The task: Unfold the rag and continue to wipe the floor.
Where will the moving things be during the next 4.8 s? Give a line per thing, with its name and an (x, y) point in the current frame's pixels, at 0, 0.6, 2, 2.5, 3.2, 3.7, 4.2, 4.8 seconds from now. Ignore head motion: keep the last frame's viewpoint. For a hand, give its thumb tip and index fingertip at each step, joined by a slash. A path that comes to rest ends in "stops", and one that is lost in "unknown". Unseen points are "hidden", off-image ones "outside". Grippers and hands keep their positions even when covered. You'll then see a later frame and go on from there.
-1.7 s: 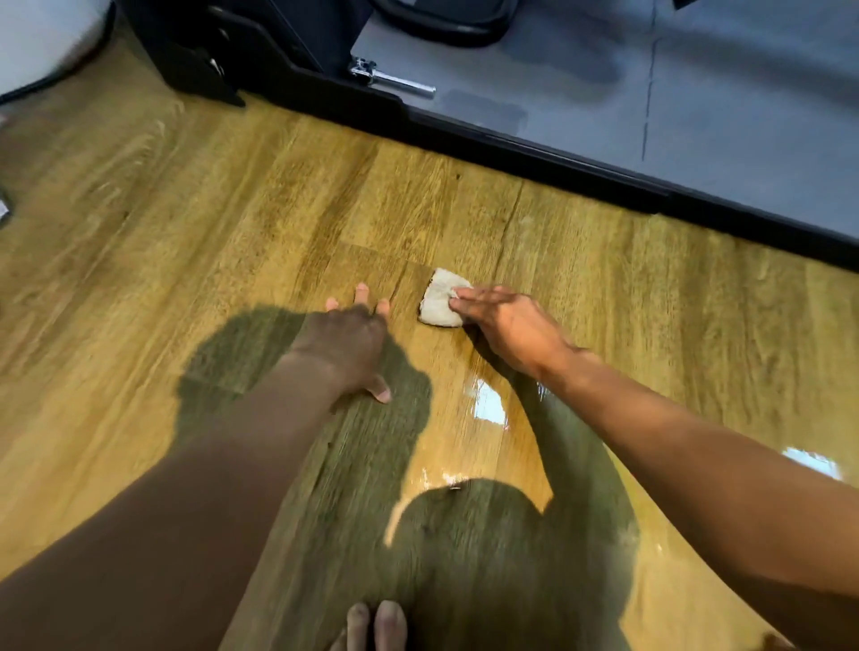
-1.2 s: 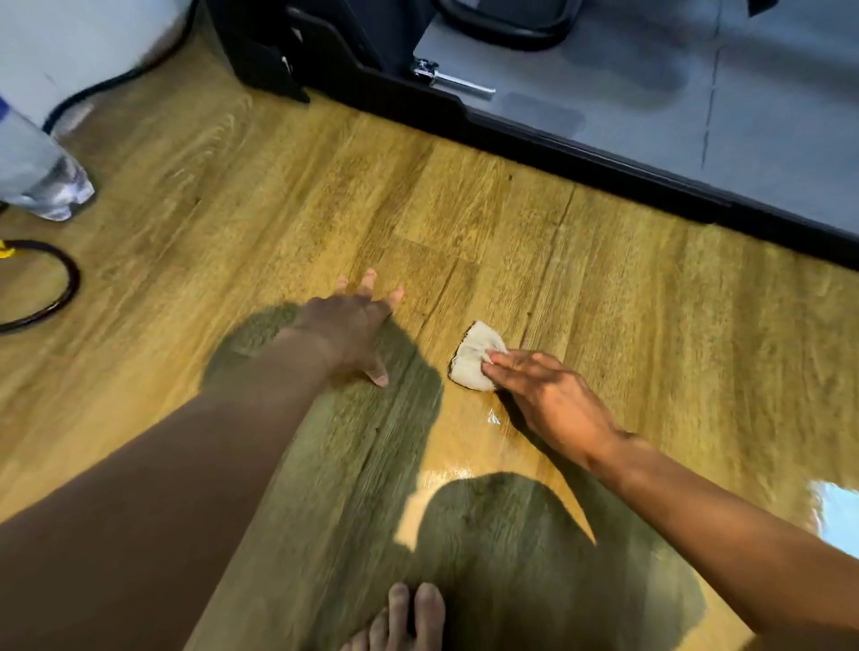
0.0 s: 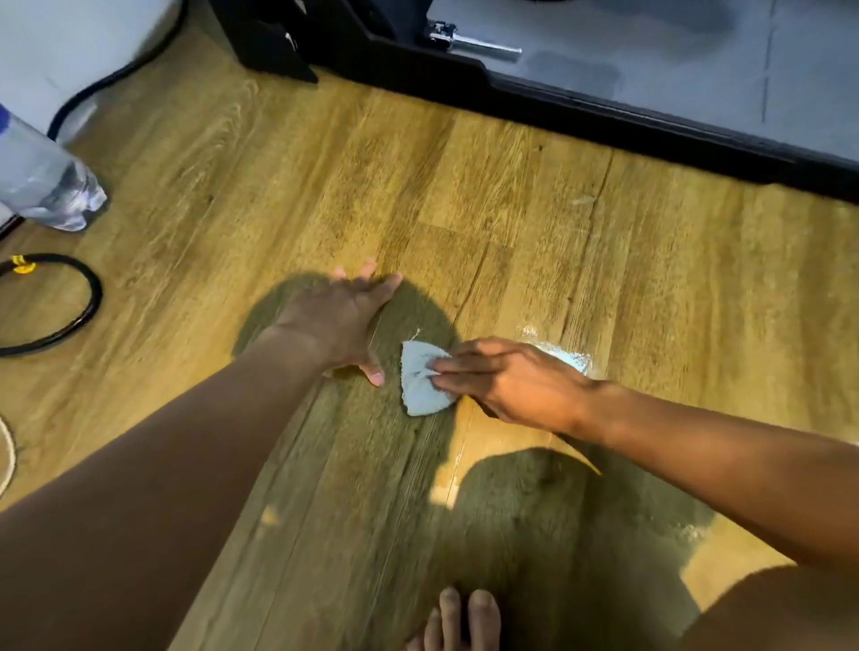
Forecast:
small white rag: (427, 378) (471, 244) (457, 168) (442, 216) (427, 411) (393, 426) (354, 477) (351, 357)
left hand: (380, 385)/(397, 269) (376, 383)/(399, 268) (379, 380)/(399, 265) (378, 380)/(397, 264) (376, 384)/(385, 265) (319, 388)/(296, 286) stops
right hand: (480, 396)/(435, 381) (505, 259)/(481, 242) (490, 182)/(468, 171) (475, 237)/(449, 219) (490, 394)/(468, 374) (456, 466)/(422, 454) (424, 510)/(392, 500) (403, 367)/(370, 361)

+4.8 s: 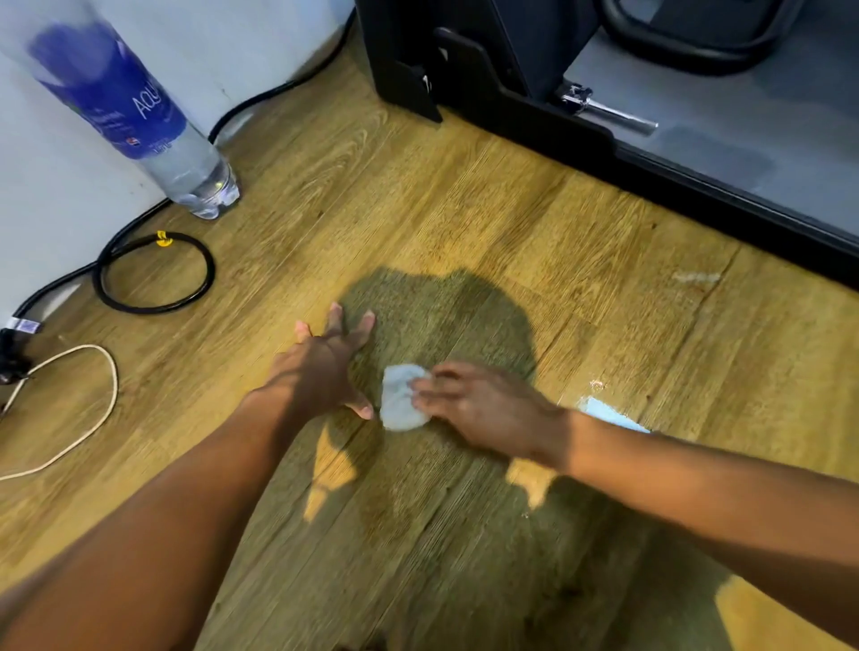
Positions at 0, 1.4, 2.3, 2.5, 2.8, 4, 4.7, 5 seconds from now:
small white rag: (405, 397) (502, 215) (396, 311) (414, 264) (327, 420) (395, 200) (378, 174) (387, 153)
left hand: (368, 418)/(373, 309) (367, 416)/(372, 309) (371, 415)/(360, 310) (332, 404)/(340, 310) (284, 406)/(297, 301) (256, 390)/(282, 278) (267, 389)/(279, 276) (267, 390)/(278, 276)
right hand: (452, 421)/(422, 406) (530, 235)/(511, 219) (436, 319)/(412, 307) (426, 304)/(408, 288) (361, 432)/(329, 424) (416, 212)/(406, 200) (404, 192)/(388, 178) (405, 176)/(394, 158)

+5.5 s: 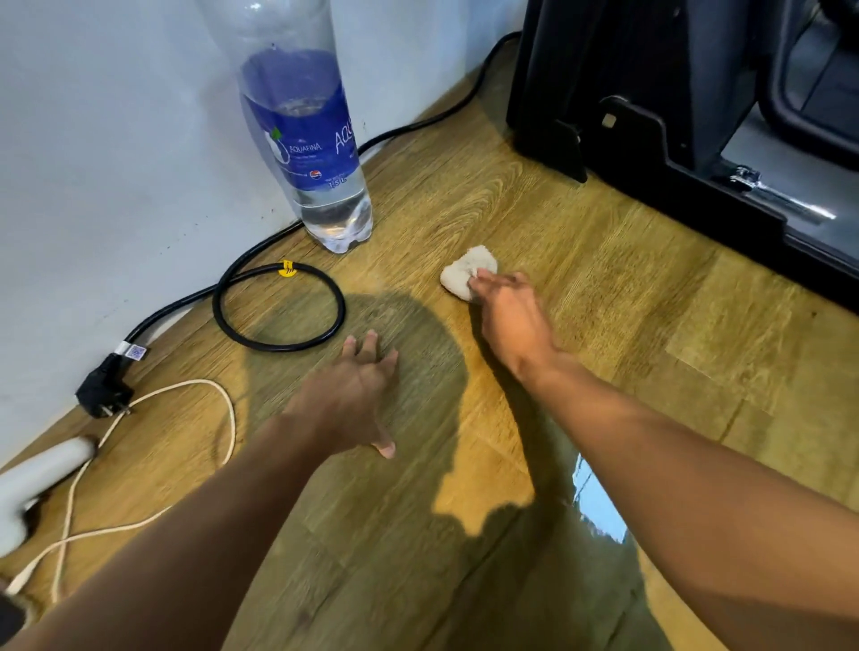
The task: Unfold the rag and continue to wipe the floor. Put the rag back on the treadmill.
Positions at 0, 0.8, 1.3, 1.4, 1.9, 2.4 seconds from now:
small white rag: (470, 273) (436, 516) (668, 419) (709, 413) outside outside
left hand: (386, 450)/(387, 340) (422, 535)/(450, 422) (650, 408)/(630, 385) (705, 389)/(675, 368) outside outside
right hand: (489, 309)/(459, 283) (481, 529)/(447, 515) (709, 423)/(702, 417) (759, 432)/(759, 412) outside outside

